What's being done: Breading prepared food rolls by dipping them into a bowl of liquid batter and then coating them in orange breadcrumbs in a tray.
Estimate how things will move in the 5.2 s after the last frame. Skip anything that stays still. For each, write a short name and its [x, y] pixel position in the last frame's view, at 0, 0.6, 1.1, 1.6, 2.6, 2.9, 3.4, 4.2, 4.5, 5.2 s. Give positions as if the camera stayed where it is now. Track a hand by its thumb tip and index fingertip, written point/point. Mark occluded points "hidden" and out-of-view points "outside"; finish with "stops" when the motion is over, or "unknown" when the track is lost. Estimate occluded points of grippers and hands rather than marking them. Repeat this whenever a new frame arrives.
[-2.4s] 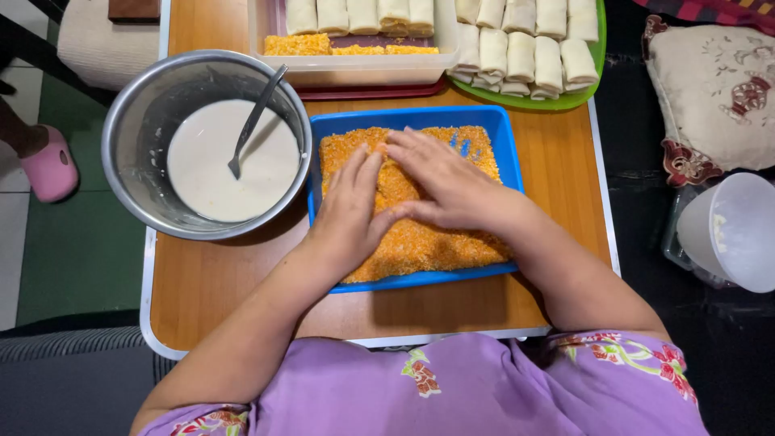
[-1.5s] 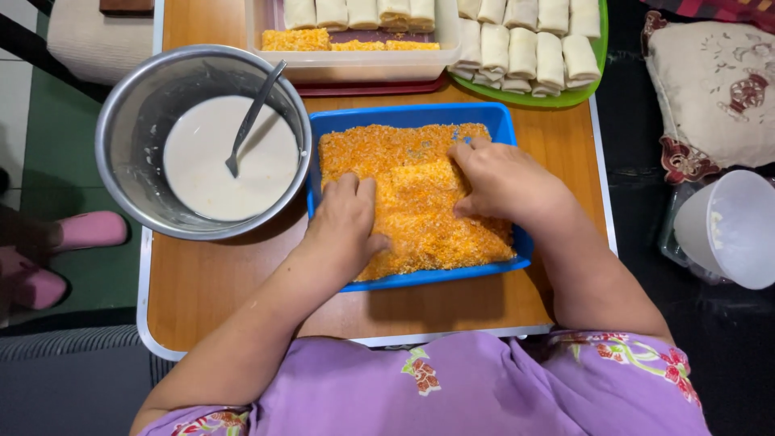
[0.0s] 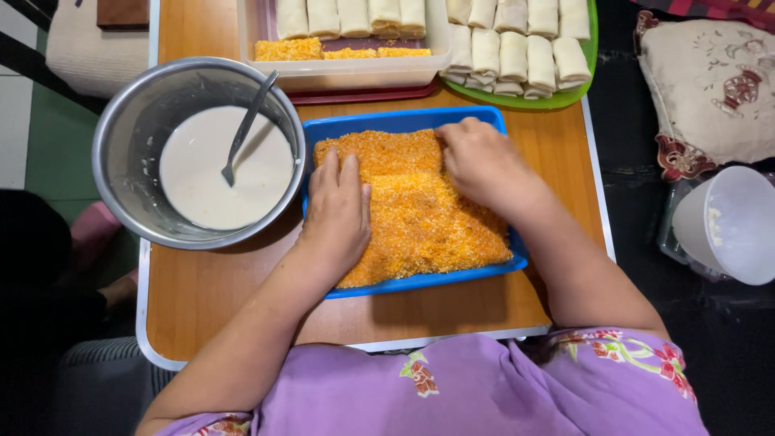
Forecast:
orange breadcrumb-coated roll: [406, 187] [403, 192] [402, 195] [384, 184] [402, 188] [394, 178] [392, 171] [392, 171] [398, 184] [396, 183]
left hand: [364, 188]/[351, 154] [375, 184]/[383, 149] [389, 230]/[385, 170] [361, 198]/[358, 141] [392, 209]/[386, 152] [381, 188]/[367, 143] [391, 260]/[371, 217] [371, 201]/[367, 153] [380, 208]/[376, 155] [387, 203]/[378, 156]
right hand: [448, 148]/[444, 132] [431, 197]/[399, 190] [417, 220]/[395, 167] [387, 232]/[378, 157] [412, 216]/[396, 171] [407, 173]/[401, 142] [441, 227]/[446, 171] [411, 173]/[403, 140] [412, 198]/[400, 157] [407, 191]/[395, 159]

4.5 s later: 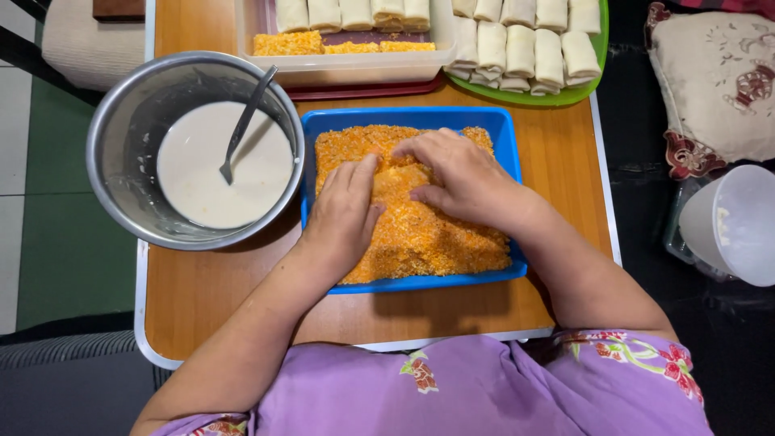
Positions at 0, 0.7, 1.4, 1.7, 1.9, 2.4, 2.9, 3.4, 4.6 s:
orange breadcrumb-coated roll: [397, 182] [395, 181] [393, 176] [390, 181] [388, 183] [405, 138] [342, 27] [326, 42] [324, 43]
left hand: [378, 206]/[374, 152] [385, 201]/[377, 154] [376, 187]/[374, 158] [382, 196]/[380, 165] [381, 199]/[377, 158] [391, 200]/[365, 140] [392, 210]/[385, 159] [393, 210]/[387, 158] [392, 211]/[382, 154]
right hand: [411, 197]/[399, 154] [406, 189]/[394, 157] [396, 198]/[391, 164] [396, 192]/[392, 166] [396, 196]/[390, 168] [430, 142]/[422, 126] [368, 25]/[366, 18] [352, 46]/[360, 43] [409, 24]/[401, 22]

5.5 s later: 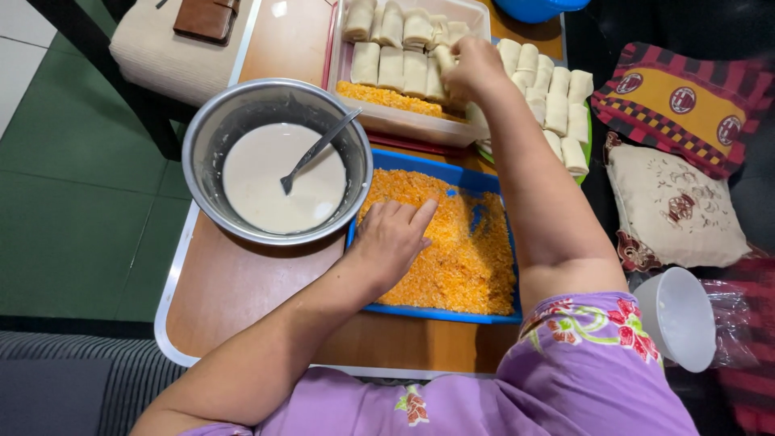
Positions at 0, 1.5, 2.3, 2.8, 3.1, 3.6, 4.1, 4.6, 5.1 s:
pale wrapped food roll: [446, 63] [268, 186] [263, 171] [257, 168] [260, 166] [238, 170] [250, 169] [235, 171] [237, 173]
metal fork: [317, 148] [301, 159] [299, 146] [305, 130] [325, 149] [282, 145] [319, 144] [286, 160] [363, 158]
left hand: [428, 244]/[434, 199] [427, 235]/[424, 211] [424, 235]/[419, 221] [425, 235]/[420, 215] [422, 231]/[424, 224] [415, 230]/[434, 212] [432, 234]/[424, 212] [427, 232]/[431, 206] [407, 241]/[414, 220]
right hand: [451, 79]/[453, 52] [316, 158]/[303, 138] [326, 145]/[319, 139] [328, 138]/[323, 123] [347, 143]/[339, 141] [309, 145]/[297, 137] [342, 137]/[338, 133] [308, 155]/[295, 150] [276, 173]/[226, 166]

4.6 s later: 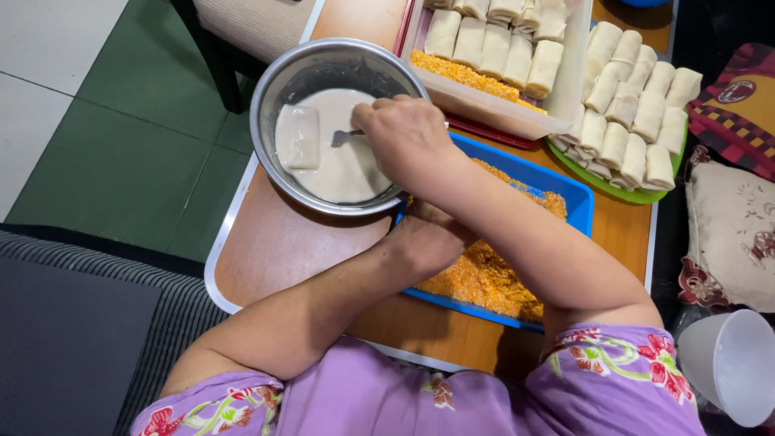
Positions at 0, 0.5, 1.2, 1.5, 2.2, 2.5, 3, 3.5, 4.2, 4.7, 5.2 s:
pale wrapped food roll: [300, 138] [301, 141] [356, 82] [368, 78] [367, 81] [366, 82] [370, 91] [525, 188] [482, 213] stops
metal fork: [350, 133] [427, 141] [407, 101] [420, 104] [423, 105] [424, 107] [568, 191] [705, 271] [550, 134] [468, 128] [466, 141]
left hand: [480, 226]/[488, 200] [457, 232]/[466, 213] [477, 234]/[474, 205] [479, 233]/[472, 200] [479, 234]/[476, 204] [479, 235]/[476, 208] [479, 221]/[487, 210] [472, 210]/[499, 184] [477, 205]/[496, 195] [463, 212]/[486, 193] [479, 259]/[476, 205]
right hand: [374, 131]/[361, 124] [340, 145]/[295, 132] [414, 110]/[361, 82] [421, 106]/[374, 79] [419, 107]/[373, 82] [419, 108]/[371, 84] [424, 119]/[380, 89] [582, 215]/[552, 187] [558, 149]/[552, 136] [397, 152]/[380, 149] [520, 281]/[545, 210]

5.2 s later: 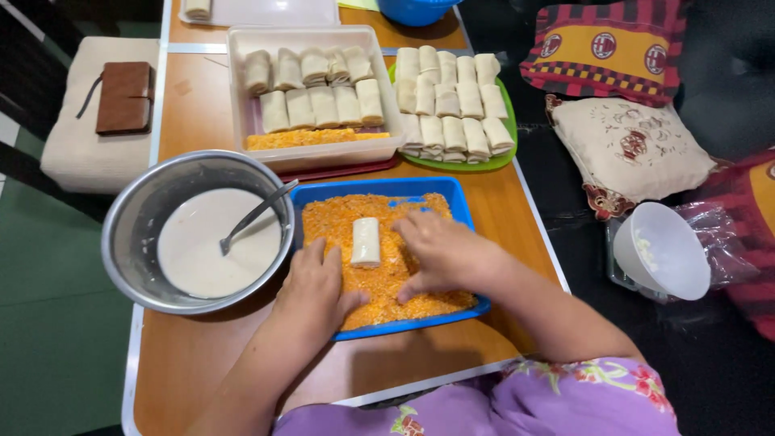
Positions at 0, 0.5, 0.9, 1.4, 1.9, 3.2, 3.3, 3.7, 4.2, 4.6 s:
pale wrapped food roll: [366, 241] [366, 241] [366, 241] [366, 241] [366, 241] [377, 252] [386, 249] [383, 239] stops
left hand: [364, 298]/[336, 251] [362, 313]/[338, 274] [349, 296]/[339, 281] [345, 270]/[351, 250] [363, 275]/[324, 227] [366, 282]/[344, 227] [366, 298]/[339, 241] [368, 317]/[336, 258] [352, 251]/[348, 234] [364, 265]/[341, 212]
right hand: [403, 303]/[396, 227] [393, 287]/[396, 241] [398, 259]/[394, 243] [374, 255]/[369, 227] [393, 289]/[383, 212] [396, 274]/[382, 238] [413, 271]/[395, 232] [416, 297]/[414, 227] [405, 227]/[412, 210] [417, 270]/[415, 219]

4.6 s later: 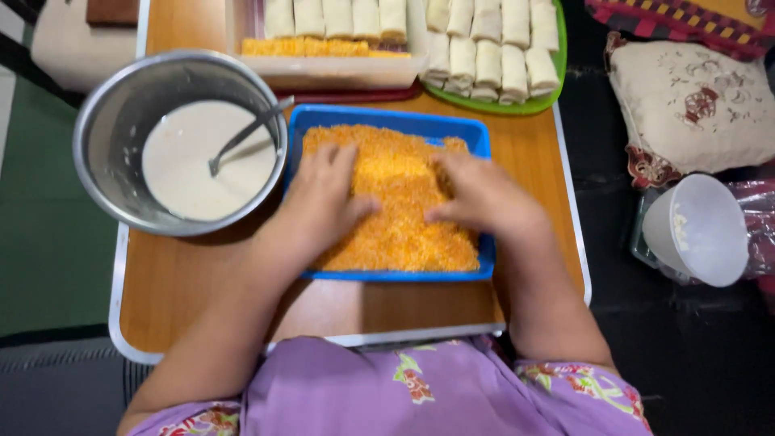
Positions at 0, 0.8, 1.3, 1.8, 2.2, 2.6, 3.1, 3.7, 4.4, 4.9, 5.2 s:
pale wrapped food roll: [395, 173] [395, 173] [395, 173] [386, 182] [381, 188] [376, 192] [371, 181] [370, 190] [383, 186] stops
left hand: [373, 205]/[352, 144] [355, 187]/[351, 154] [334, 181]/[325, 148] [357, 174]/[361, 154] [373, 207]/[365, 163] [375, 227]/[369, 168] [349, 185]/[343, 148] [366, 212]/[355, 168] [366, 208]/[362, 169] [370, 210]/[357, 161] [357, 194]/[357, 160]
right hand: [430, 216]/[435, 160] [430, 175]/[424, 149] [431, 162]/[422, 147] [398, 181]/[379, 164] [390, 211]/[378, 169] [394, 232]/[377, 166] [408, 175]/[399, 154] [382, 216]/[375, 164] [404, 170]/[401, 159] [386, 218]/[387, 161] [407, 193]/[397, 154]

